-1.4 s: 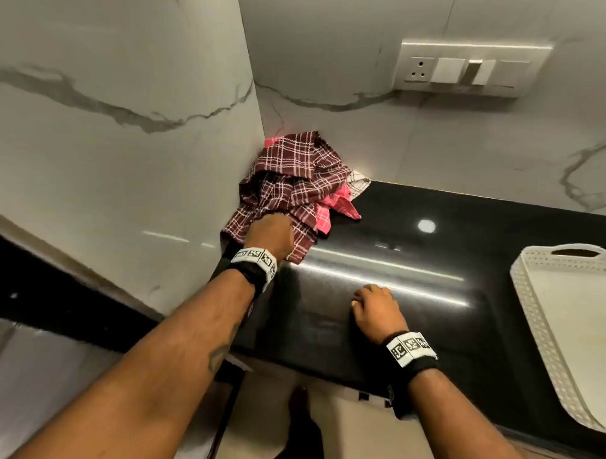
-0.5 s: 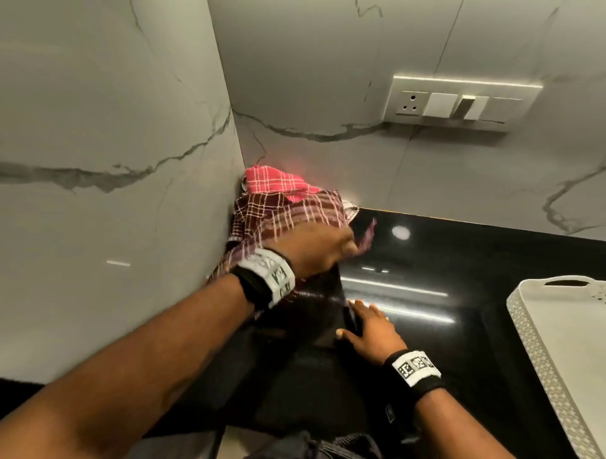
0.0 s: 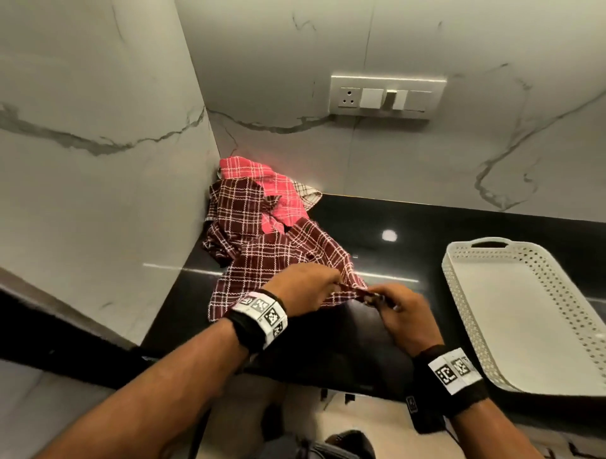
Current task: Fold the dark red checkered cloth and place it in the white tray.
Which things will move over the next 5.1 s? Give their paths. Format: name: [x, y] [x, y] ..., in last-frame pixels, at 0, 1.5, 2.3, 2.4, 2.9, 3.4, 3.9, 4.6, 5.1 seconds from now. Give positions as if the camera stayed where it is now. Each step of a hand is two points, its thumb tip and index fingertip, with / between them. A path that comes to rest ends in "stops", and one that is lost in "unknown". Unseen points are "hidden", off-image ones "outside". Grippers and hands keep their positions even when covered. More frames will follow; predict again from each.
dark red checkered cloth: [284, 260] [351, 330] [357, 222] [360, 177] [327, 285] [333, 374] [323, 338] [326, 335] [324, 319]
left hand: [337, 287]/[338, 287] [352, 267]/[352, 261] [236, 104]/[246, 101] [215, 57]/[225, 50] [188, 290]/[201, 289] [211, 338]/[216, 340] [242, 287]/[243, 289] [302, 323]/[303, 296] [310, 306]/[308, 280]
right hand: [370, 301]/[364, 292] [362, 261]/[360, 262] [520, 152]/[506, 141] [548, 123]/[540, 98] [479, 312]/[469, 313] [451, 348]/[448, 347] [410, 296]/[410, 298] [344, 324]/[355, 297] [315, 309]/[322, 283]

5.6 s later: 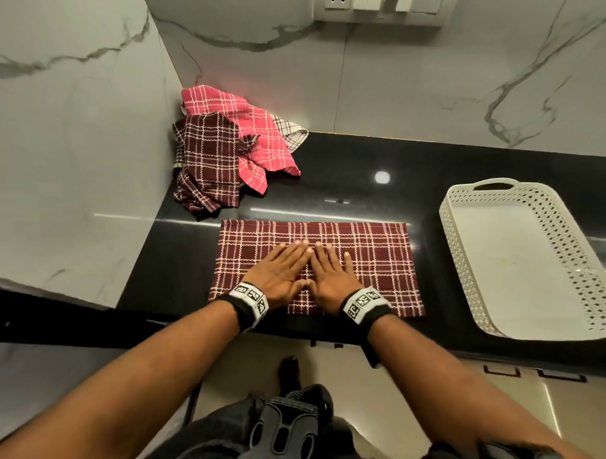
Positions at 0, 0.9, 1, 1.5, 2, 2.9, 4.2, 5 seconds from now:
dark red checkered cloth: [316, 267] [316, 266] [316, 264] [335, 236] [338, 221] [346, 309] [344, 265] [346, 277]
left hand: [306, 278]/[306, 248] [247, 297]/[239, 265] [249, 281]/[243, 265] [278, 268]/[277, 265] [285, 292]/[290, 289] [277, 356]/[292, 350] [314, 258]/[312, 228] [314, 335]/[311, 285]
right hand: [306, 279]/[310, 250] [375, 295]/[392, 267] [371, 288]/[390, 265] [324, 201]/[338, 189] [349, 261]/[356, 255] [401, 374]/[390, 369] [369, 267]/[388, 241] [358, 345]/[379, 294]

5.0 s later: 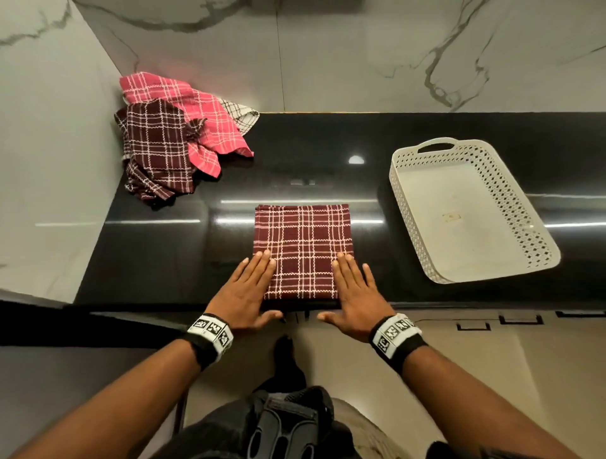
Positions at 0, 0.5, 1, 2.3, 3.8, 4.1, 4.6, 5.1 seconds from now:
dark red checkered cloth: [303, 250] [302, 261] [304, 257] [307, 269] [317, 259] [372, 240] [452, 247] [436, 254]
left hand: [277, 309]/[271, 262] [261, 260]/[254, 262] [268, 252]/[258, 234] [281, 318]/[295, 282] [313, 254]/[308, 239] [382, 225]/[380, 206] [457, 232]/[451, 218] [447, 234]/[440, 222]
right hand: [320, 312]/[337, 262] [347, 258]/[346, 261] [341, 248]/[351, 240] [329, 311]/[317, 278] [331, 258]/[337, 254] [386, 240]/[386, 229] [481, 246]/[480, 244] [470, 256]/[469, 256]

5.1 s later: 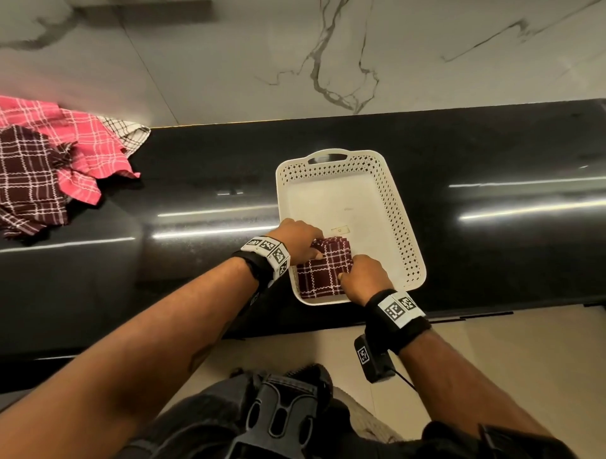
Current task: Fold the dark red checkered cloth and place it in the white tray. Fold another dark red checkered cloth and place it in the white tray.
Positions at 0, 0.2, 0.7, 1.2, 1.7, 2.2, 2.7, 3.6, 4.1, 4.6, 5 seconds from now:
dark red checkered cloth: [28, 182] [28, 182] [28, 182] [28, 172] [26, 195] [88, 229] [87, 239] [108, 277] [92, 208] outside [80, 278]
left hand: [322, 251]/[322, 237] [321, 253]/[319, 238] [223, 208]/[229, 203] [16, 206]/[13, 189] [32, 235]/[38, 234] [66, 284]/[84, 278] [62, 207]/[78, 178] [33, 233]/[37, 226] outside outside outside
right hand: [344, 273]/[347, 272] [339, 278]/[340, 274] [262, 244]/[276, 218] [108, 267]/[117, 238] [104, 251]/[121, 237] [111, 223]/[135, 212] [71, 215]/[68, 195] [96, 290]/[111, 270] [159, 146]/[162, 146] [27, 51]/outside [200, 314]/[172, 323]

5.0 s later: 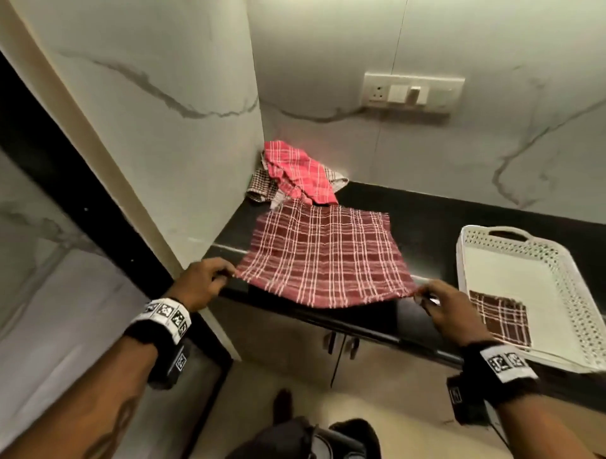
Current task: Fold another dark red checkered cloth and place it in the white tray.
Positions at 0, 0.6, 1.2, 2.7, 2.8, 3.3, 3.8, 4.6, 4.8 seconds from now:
dark red checkered cloth: [325, 254] [325, 270] [323, 268] [327, 264] [327, 263] [328, 264] [338, 257] [360, 242] [362, 254]
left hand: [221, 279]/[239, 276] [248, 237]/[249, 237] [266, 229]/[265, 229] [277, 274]/[273, 253] [298, 277]/[297, 255] [271, 283]/[268, 262] [281, 252]/[281, 248] [318, 303]/[320, 292] [310, 329]/[321, 305]
right hand: [420, 305]/[411, 299] [406, 247]/[406, 246] [399, 241]/[397, 242] [373, 280]/[391, 266] [343, 281]/[356, 263] [377, 299]/[395, 282] [347, 248]/[365, 248] [367, 316]/[378, 311] [375, 354]/[383, 324]

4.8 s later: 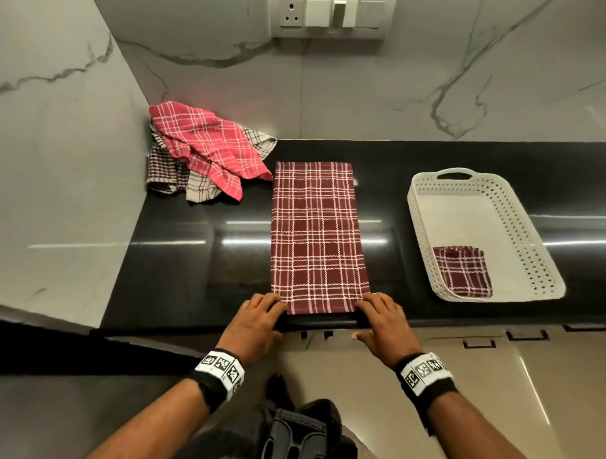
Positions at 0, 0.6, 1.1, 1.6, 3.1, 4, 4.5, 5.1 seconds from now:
dark red checkered cloth: [317, 237] [335, 303] [327, 271] [325, 267] [331, 277] [329, 282] stops
left hand: [279, 342]/[285, 311] [281, 364]/[289, 356] [287, 231]/[290, 230] [288, 223]/[286, 223] [311, 328]/[295, 284] [288, 273]/[274, 279] [314, 292]/[303, 263] [321, 309]/[324, 283]
right hand: [355, 345]/[356, 310] [396, 358]/[393, 359] [370, 232]/[368, 230] [368, 226]/[366, 228] [346, 329]/[360, 278] [375, 273]/[379, 279] [329, 302]/[337, 268] [348, 305]/[357, 276]

